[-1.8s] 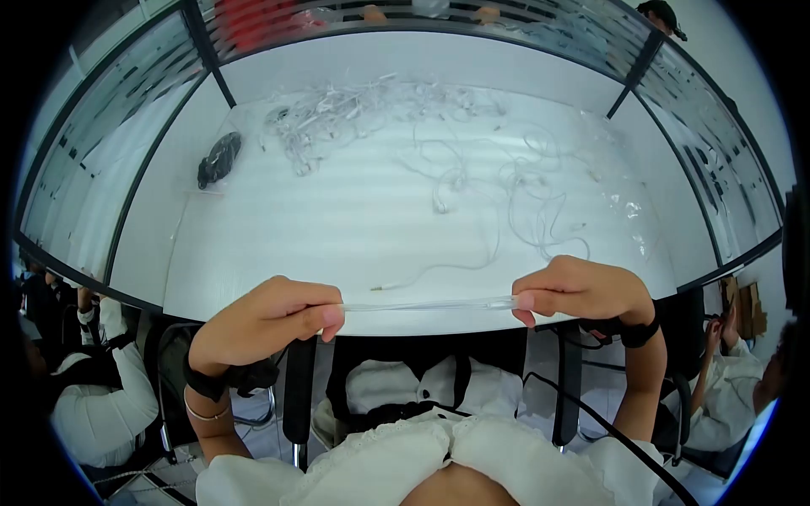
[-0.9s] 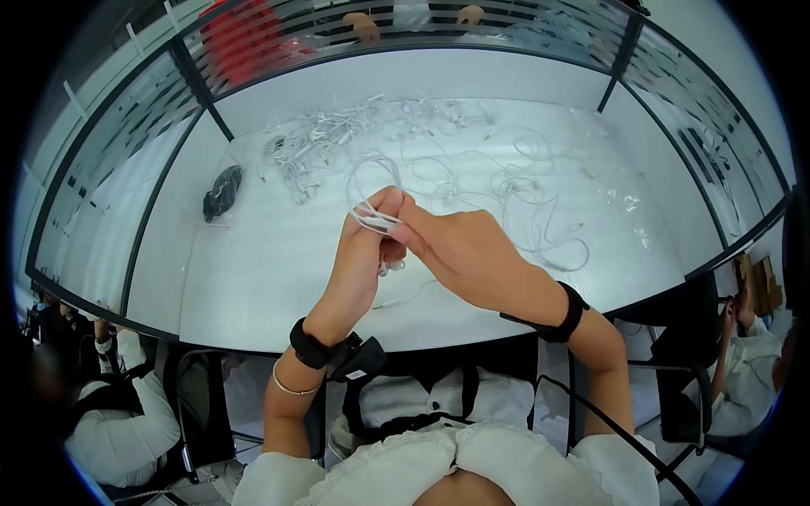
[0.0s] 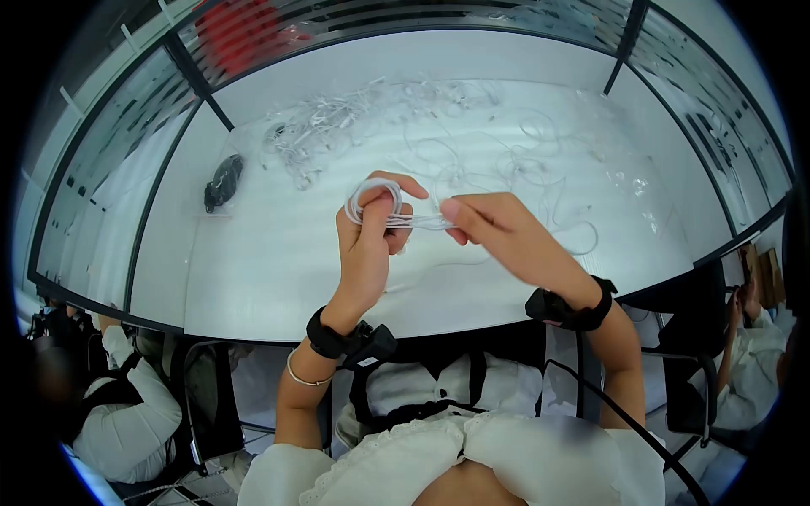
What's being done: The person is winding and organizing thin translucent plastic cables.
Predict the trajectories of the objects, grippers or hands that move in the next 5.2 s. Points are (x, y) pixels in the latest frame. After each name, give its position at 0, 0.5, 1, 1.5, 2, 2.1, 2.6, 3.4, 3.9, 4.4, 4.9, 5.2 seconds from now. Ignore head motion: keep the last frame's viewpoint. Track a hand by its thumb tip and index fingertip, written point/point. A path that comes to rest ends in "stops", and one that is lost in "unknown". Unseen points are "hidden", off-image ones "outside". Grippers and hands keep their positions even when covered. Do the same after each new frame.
white earphone cable: (395, 215) (443, 224) (447, 208) (365, 185) (372, 176) (370, 173) (380, 177) (396, 180) (392, 173) (395, 161) (403, 167) (403, 165)
left hand: (387, 196)/(415, 202) (440, 239)/(447, 211) (448, 237)/(453, 257) (376, 178)/(391, 191) (375, 172)/(393, 190) (376, 170)/(394, 192) (389, 185)/(400, 205) (400, 188)/(401, 195) (388, 174)/(381, 188) (388, 162)/(362, 134) (392, 162)/(387, 163) (398, 163)/(392, 171)
right hand: (446, 208)/(473, 237) (438, 165)/(467, 205) (428, 156)/(433, 153) (428, 223)/(400, 194) (403, 215)/(382, 171) (398, 207)/(382, 171) (394, 184)/(392, 175) (411, 182)/(413, 178) (399, 187)/(408, 182) (405, 180)/(416, 175) (408, 180)/(417, 173) (406, 177)/(415, 183)

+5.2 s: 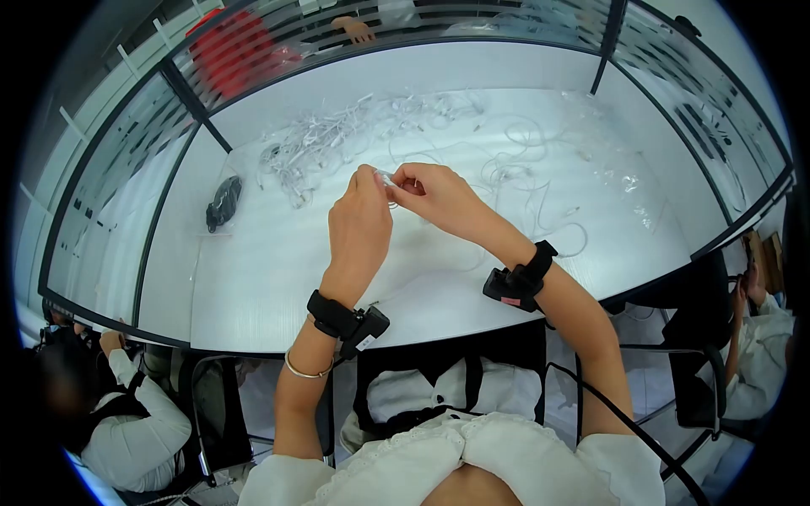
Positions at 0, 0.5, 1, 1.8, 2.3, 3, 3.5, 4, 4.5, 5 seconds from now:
white earphone cable: (387, 181) (386, 171) (383, 182) (395, 193) (436, 181) (413, 183) (380, 163) (424, 198) (472, 362) (402, 200)
left hand: (382, 179)/(378, 187) (379, 176)/(374, 158) (377, 180)/(374, 172) (366, 167)/(375, 169) (410, 180)/(418, 190) (421, 194)/(435, 202) (353, 170)/(369, 174) (417, 210)/(413, 215) (447, 378)/(414, 368) (401, 217)/(394, 197)
right hand: (391, 192)/(401, 197) (392, 181)/(396, 183) (388, 189)/(393, 189) (402, 195)/(434, 203) (468, 117)/(476, 163) (438, 140)/(434, 169) (419, 167)/(409, 150) (441, 192)/(442, 210) (504, 369)/(501, 356) (428, 195)/(422, 203)

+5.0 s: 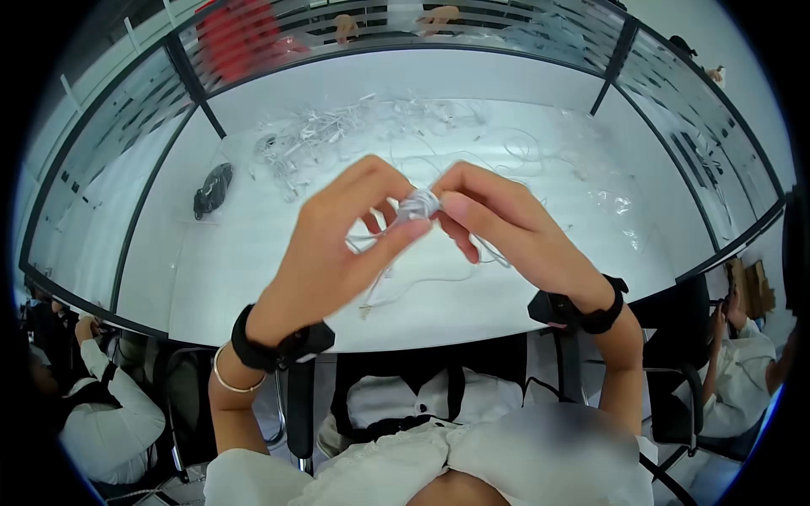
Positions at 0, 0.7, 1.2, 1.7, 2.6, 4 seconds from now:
white earphone cable: (419, 205) (312, 114) hidden hidden hidden hidden
white earphone cable: hidden hidden (403, 174) (405, 173) (402, 118) (410, 192)
left hand: (415, 222)/(410, 201) (310, 100)/(308, 105) (353, 153)/(344, 143) (387, 176)/(393, 149) (303, 103)/(292, 94) (387, 152)/(394, 171)
right hand: (449, 202)/(437, 209) (447, 176)/(438, 169) (425, 178)/(426, 155) (428, 211)/(433, 194) (504, 163)/(499, 159) (448, 202)/(443, 183)

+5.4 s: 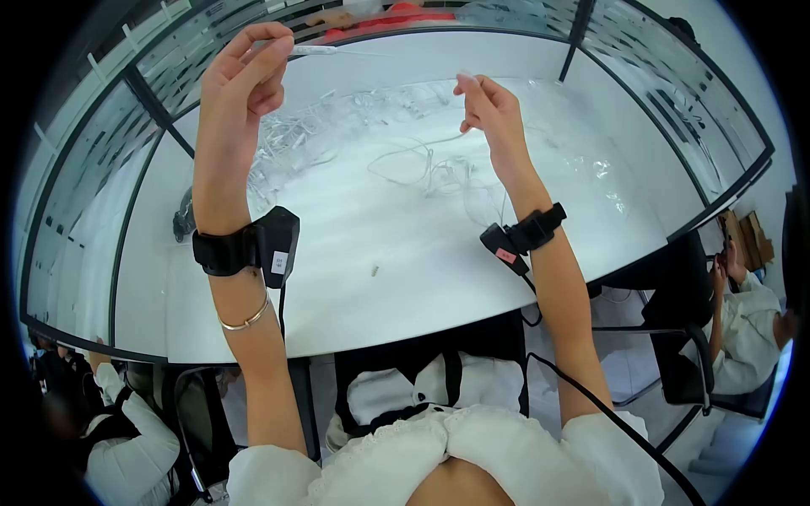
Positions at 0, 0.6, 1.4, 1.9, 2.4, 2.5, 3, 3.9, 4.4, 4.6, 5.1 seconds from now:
white earphone cable: (361, 53) (407, 19) (310, 38) (433, 12) (365, 48) (367, 46) (389, 11) (322, 31) (161, 118) (365, 52) (321, 28)
left hand: (289, 47)/(294, 40) (269, 49)/(270, 96) (129, 87)/(130, 125) unknown
right hand: (465, 75)/(458, 98) (526, 27)/(501, 76) (529, 70)/(532, 93) (535, 96)/(534, 122) (401, 165)/(405, 163) (426, 154)/(429, 155) (512, 111)/(486, 98) (607, 115)/(601, 126) (616, 150)/(618, 163) (611, 88)/(608, 94) (386, 106)/(359, 144)

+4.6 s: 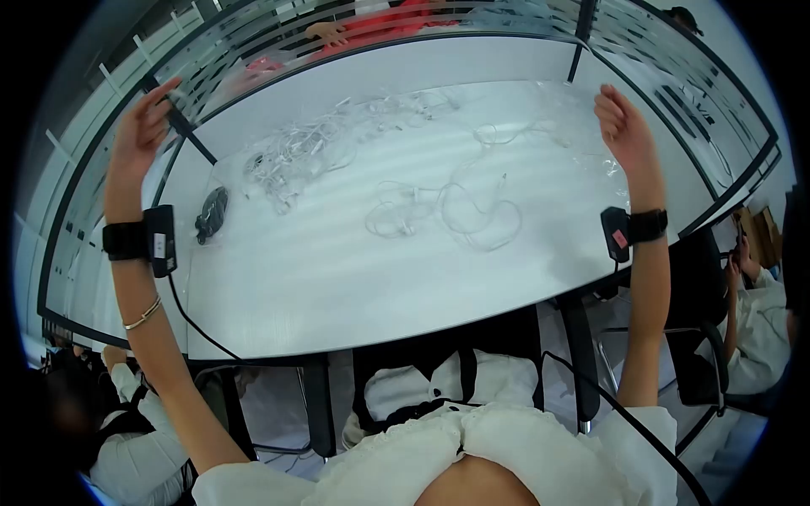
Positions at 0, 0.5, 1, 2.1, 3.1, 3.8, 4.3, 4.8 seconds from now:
white earphone cable: (380, 63) (339, 42) (357, 169) (402, 165) (436, 125) (400, 123) (364, 168) (343, 191)
left hand: (157, 91)/(179, 78) (274, 10)/outside (233, 56)/(247, 34) (407, 161)/(407, 139) (291, 177)/(270, 203) (305, 154)/(314, 153) (344, 167)/(361, 175) (326, 160)/(346, 167)
right hand: (614, 86)/(610, 92) (402, 112)/(378, 148) (377, 174)/(401, 234) (434, 144)/(471, 177) (607, 81)/(623, 106) (493, 96)/(500, 111) (381, 126)/(374, 145) (350, 189)/(356, 194)

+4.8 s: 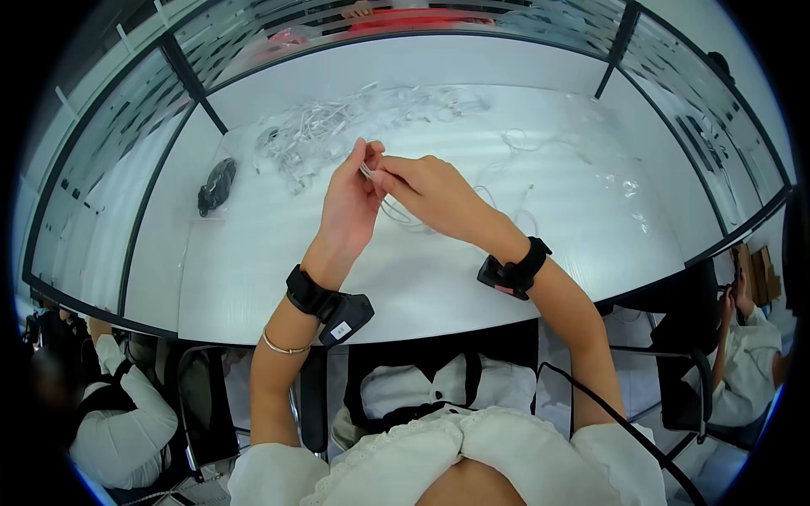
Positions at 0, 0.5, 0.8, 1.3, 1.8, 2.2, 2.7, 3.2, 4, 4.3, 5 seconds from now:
white earphone cable: (372, 177) (378, 177) (376, 178) (372, 225) (464, 170) (478, 168) (462, 153) (463, 151) (414, 95) (410, 124) (442, 93)
left hand: (358, 141)/(378, 151) (349, 142)/(358, 167) (348, 139)/(354, 174) (387, 150)/(370, 187) (441, 187)/(410, 216) (445, 193)/(421, 224) (414, 170)/(400, 202) (398, 160)/(371, 192) (347, 85)/(302, 142) (321, 105)/(275, 158) (371, 153)/(347, 197)
right hand: (382, 177)/(386, 183) (390, 183)/(393, 192) (378, 189)/(383, 188) (395, 179)/(355, 166) (521, 89)/(525, 128) (562, 84)/(558, 123) (561, 81)/(564, 120) (535, 92)/(527, 93) (474, 112)/(465, 149) (484, 136)/(492, 181) (544, 82)/(531, 129)

